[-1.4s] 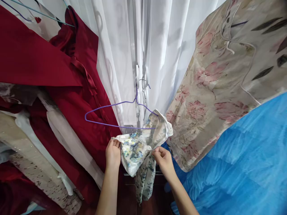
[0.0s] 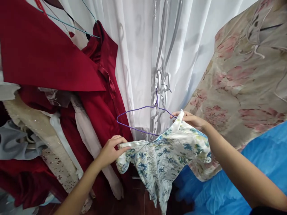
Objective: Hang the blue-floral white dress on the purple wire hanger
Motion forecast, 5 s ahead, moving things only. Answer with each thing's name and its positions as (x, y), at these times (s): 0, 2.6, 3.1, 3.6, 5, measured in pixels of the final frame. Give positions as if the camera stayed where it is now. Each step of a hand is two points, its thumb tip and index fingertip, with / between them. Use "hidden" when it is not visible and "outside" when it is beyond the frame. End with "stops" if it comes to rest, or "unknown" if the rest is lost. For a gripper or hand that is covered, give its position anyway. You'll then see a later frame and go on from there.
blue-floral white dress: (161, 158) (155, 157) (148, 158) (160, 164) (169, 153)
purple wire hanger: (153, 117) (163, 119) (167, 119) stops
left hand: (129, 147)/(127, 148) (145, 170)/(143, 163) (142, 177)/(140, 167) (165, 180)/(164, 176) (170, 123)/(170, 126)
right hand: (180, 118)/(172, 115) (218, 145)/(217, 142) (154, 161)/(155, 163) (167, 178)/(170, 185) (170, 133)/(173, 137)

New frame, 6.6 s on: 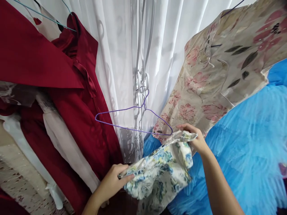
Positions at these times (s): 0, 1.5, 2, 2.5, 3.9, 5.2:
blue-floral white dress: (161, 170) (149, 177) (141, 163) (136, 154) (139, 149) (142, 159)
purple wire hanger: (138, 117) (140, 132) (140, 122) (140, 115) (130, 114) (130, 114)
left hand: (135, 175)/(129, 182) (132, 119)/(129, 124) unknown
right hand: (179, 135)/(176, 128) (156, 156)/(154, 158) (158, 166)/(153, 173) (143, 159)/(142, 162) (145, 125)/(148, 137) (142, 162)/(142, 163)

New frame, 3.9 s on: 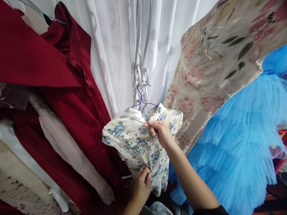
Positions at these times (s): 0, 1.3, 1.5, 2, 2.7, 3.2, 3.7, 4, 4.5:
blue-floral white dress: (143, 145) (147, 154) (151, 167) (166, 163) (145, 144) (142, 145) (144, 162) (119, 181) (146, 153)
purple wire hanger: (143, 106) (143, 106) (143, 106) (143, 106) (137, 111) (140, 107) (116, 131) (107, 137) (151, 109)
left hand: (149, 173)/(150, 177) (128, 139)/(129, 140) (147, 144)/(149, 145) (150, 167)/(146, 174) (102, 137)/(103, 134) (113, 112)/(114, 106) (110, 114)/(116, 119) (138, 110)/(144, 113) (105, 129)/(115, 122)
right hand: (149, 120)/(153, 131) (147, 157)/(147, 157) (147, 156)/(147, 155) (179, 137)/(184, 139) (164, 113)/(162, 112) (169, 109)/(168, 112) (148, 132)/(144, 132) (150, 128)/(148, 134) (181, 116)/(177, 120)

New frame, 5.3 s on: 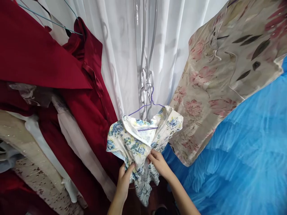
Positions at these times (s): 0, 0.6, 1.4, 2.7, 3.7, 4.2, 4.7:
blue-floral white dress: (143, 148) (145, 153) (150, 141) (150, 140) (149, 143) stops
left hand: (133, 162)/(132, 157) (130, 160)/(123, 155) (147, 138)/(146, 139) (146, 139)/(146, 141) (147, 138)/(144, 138) (148, 144)/(148, 149) (152, 135)/(152, 141)
right hand: (146, 153)/(148, 160) (157, 154)/(160, 161) (158, 164)/(157, 167) (157, 157)/(159, 163) (154, 158)/(154, 159) (155, 158)/(155, 157) (150, 154)/(153, 160)

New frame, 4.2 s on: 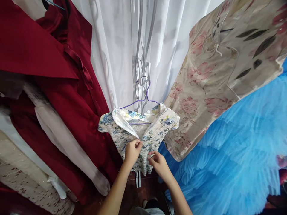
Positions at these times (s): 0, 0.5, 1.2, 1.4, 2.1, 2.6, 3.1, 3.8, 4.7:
blue-floral white dress: (143, 139) (142, 140) (144, 144) (142, 146) (139, 138) (140, 149) (144, 181) (173, 184) (137, 140)
left hand: (142, 142)/(142, 147) (146, 135)/(146, 140) (153, 118)/(152, 123) (150, 118)/(150, 120) (134, 103)/(133, 103) (105, 126)/(99, 130) (154, 153)/(151, 156) (144, 182)/(142, 184) (92, 115)/(100, 111)
right hand: (148, 157)/(148, 155) (143, 153)/(147, 158) (152, 144)/(151, 147) (154, 118)/(150, 125) (144, 120)/(146, 124) (149, 142)/(152, 146) (142, 179)/(138, 168) (192, 160)/(191, 161) (163, 109)/(158, 105)

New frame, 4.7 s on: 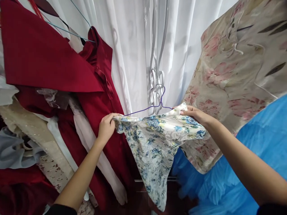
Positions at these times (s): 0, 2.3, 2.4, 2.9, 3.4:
blue-floral white dress: (155, 145) (154, 156) (153, 156) (150, 156) (151, 159)
left hand: (113, 120)/(119, 116) (142, 171)/(143, 167) (146, 174)/(144, 169) (139, 170)/(139, 166) (135, 166)/(128, 164)
right hand: (179, 113)/(174, 109) (162, 160)/(163, 162) (159, 158)/(162, 165) (156, 160)/(158, 168) (161, 165)/(163, 173)

